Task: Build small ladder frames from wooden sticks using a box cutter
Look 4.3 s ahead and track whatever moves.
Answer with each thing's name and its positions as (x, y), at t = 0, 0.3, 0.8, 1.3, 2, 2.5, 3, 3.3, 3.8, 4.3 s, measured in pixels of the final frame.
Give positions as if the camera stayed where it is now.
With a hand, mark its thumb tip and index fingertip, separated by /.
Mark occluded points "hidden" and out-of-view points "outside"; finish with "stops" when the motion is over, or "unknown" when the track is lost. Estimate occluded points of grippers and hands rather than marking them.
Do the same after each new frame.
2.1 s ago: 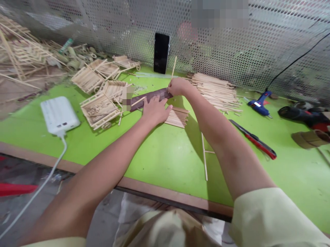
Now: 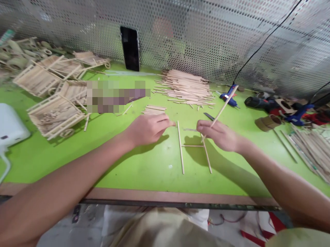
thin wooden stick: (220, 113) (223, 168) (193, 180) (190, 176) (189, 177) (186, 178) stops
left hand: (167, 126)/(173, 127) (176, 139)/(179, 139) (184, 160)/(183, 138) (184, 161)/(182, 140) (184, 164)/(182, 142) (184, 165)/(182, 142) (186, 165)/(182, 141) (185, 165)/(182, 142) (185, 165)/(183, 142) (188, 165)/(186, 146)
right hand: (196, 125)/(202, 137) (197, 152)/(196, 154) (191, 163)/(185, 160) (191, 161)/(182, 158) (190, 162)/(181, 155) (191, 163)/(182, 157) stops

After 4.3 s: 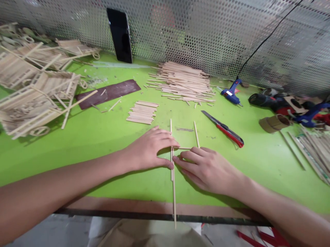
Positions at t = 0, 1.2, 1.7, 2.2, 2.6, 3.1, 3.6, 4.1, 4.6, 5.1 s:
thin wooden stick: (174, 187) (175, 186) (175, 185) (174, 179) (173, 176) (175, 184) stops
red and black box cutter: (224, 128) (221, 126) (230, 124) (219, 128) (218, 127) (213, 168) (195, 180) (197, 182) stops
left hand: (178, 172)/(179, 149) (175, 168)/(174, 156) (174, 166)/(174, 157) (172, 165)/(175, 157) (172, 165)/(174, 157) (175, 164)/(173, 157) stops
right hand: (180, 168)/(174, 162) (216, 124)/(220, 126) (224, 127)/(223, 124) (215, 130)/(213, 128) (216, 130)/(216, 129) (208, 165)/(206, 171) (194, 180)/(192, 185) (195, 179)/(193, 185) stops

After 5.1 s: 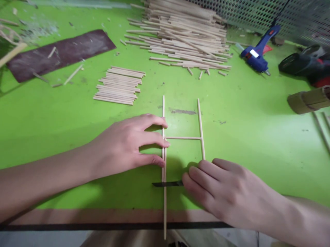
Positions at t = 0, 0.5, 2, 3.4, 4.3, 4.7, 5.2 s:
thin wooden stick: (165, 187) (165, 187) (166, 187) (156, 187) (168, 162) stops
red and black box cutter: (195, 183) (195, 183) (195, 192) (177, 196) (187, 165) (191, 166) (191, 166)
left hand: (167, 163)/(166, 149) (168, 163)/(166, 149) (165, 188)/(159, 183) (141, 179)/(136, 193) (175, 179)/(178, 141) unknown
right hand: (195, 184)/(188, 184) (194, 184)/(187, 184) (194, 182)/(191, 186) (177, 180)/(176, 184) (186, 163)/(183, 164) (192, 162)/(187, 164) (193, 162)/(188, 166)

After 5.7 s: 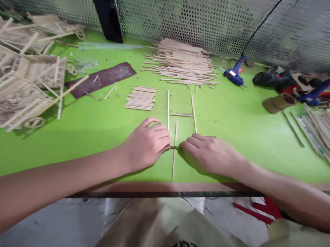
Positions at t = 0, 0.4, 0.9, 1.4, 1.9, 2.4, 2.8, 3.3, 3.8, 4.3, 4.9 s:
thin wooden stick: (175, 150) (179, 140) (188, 119) (191, 119) (186, 134) (188, 138) (188, 137) (188, 136) (189, 137) (189, 139) (188, 141)
red and black box cutter: (190, 148) (199, 141) (210, 130) (226, 107) (233, 109) stops
left hand: (171, 142)/(166, 147) (174, 134)/(164, 141) (189, 124)/(176, 141) (175, 125)/(171, 132) (183, 135)/(176, 136) (180, 138)/(177, 138) (184, 139)/(179, 140) (183, 138)/(180, 139) (183, 138)/(182, 137) (183, 141)/(180, 139) (184, 142)/(179, 145)
right hand: (189, 148)/(188, 153) (195, 138)/(192, 142) (202, 125)/(196, 127) (219, 102)/(215, 102) (193, 135)/(190, 136) (194, 138)/(190, 139) (195, 137)/(191, 139) (196, 136)/(190, 138) (195, 137)/(190, 139) (193, 140)/(189, 142) (194, 141)/(189, 144)

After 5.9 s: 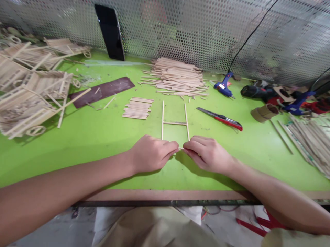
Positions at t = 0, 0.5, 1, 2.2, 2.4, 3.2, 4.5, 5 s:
H-shaped wooden stick frame: (175, 123) (175, 123) (175, 123) (178, 130) (181, 137) (181, 141) stops
thin wooden stick: (181, 148) (181, 148) (181, 149) (185, 139) (176, 150) (172, 157) stops
short wooden stick piece: hidden hidden hidden hidden hidden hidden (182, 150) (178, 157)
left hand: (177, 149)/(173, 152) (177, 149)/(174, 151) (177, 150)/(174, 152) (166, 135)/(167, 130) (168, 141)/(170, 137) (167, 145)/(172, 142) (178, 153)/(175, 134) (174, 159)/(172, 141)
right hand: (185, 148)/(184, 153) (186, 148)/(183, 151) (185, 149)/(183, 152) (193, 143)/(188, 145) (182, 158)/(176, 159) (182, 165)/(172, 160) (186, 154)/(191, 161) (181, 157)/(181, 160)

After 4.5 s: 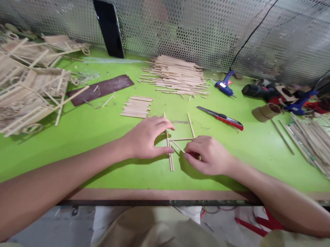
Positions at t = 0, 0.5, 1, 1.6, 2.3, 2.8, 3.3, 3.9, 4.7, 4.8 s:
thin wooden stick: (172, 156) (172, 156) (172, 156) (173, 156) (182, 169) (182, 174) hidden hidden hidden hidden
short wooden stick piece: (181, 150) (177, 156) (175, 155) (175, 156) (184, 169) (183, 171) hidden hidden hidden hidden
left hand: (177, 152)/(174, 133) (174, 158)/(172, 140) (174, 157)/(171, 141) (174, 157)/(171, 141) (170, 147)/(173, 136) (169, 145)/(174, 134) (169, 141)/(175, 139) (170, 141)/(174, 141) stops
right hand: (185, 153)/(191, 160) (181, 156)/(180, 159) (173, 161)/(175, 159) (174, 160)/(172, 157) (183, 168)/(179, 171) (182, 170)/(185, 174) (142, 102)/(143, 107) (134, 101)/(138, 104) unknown

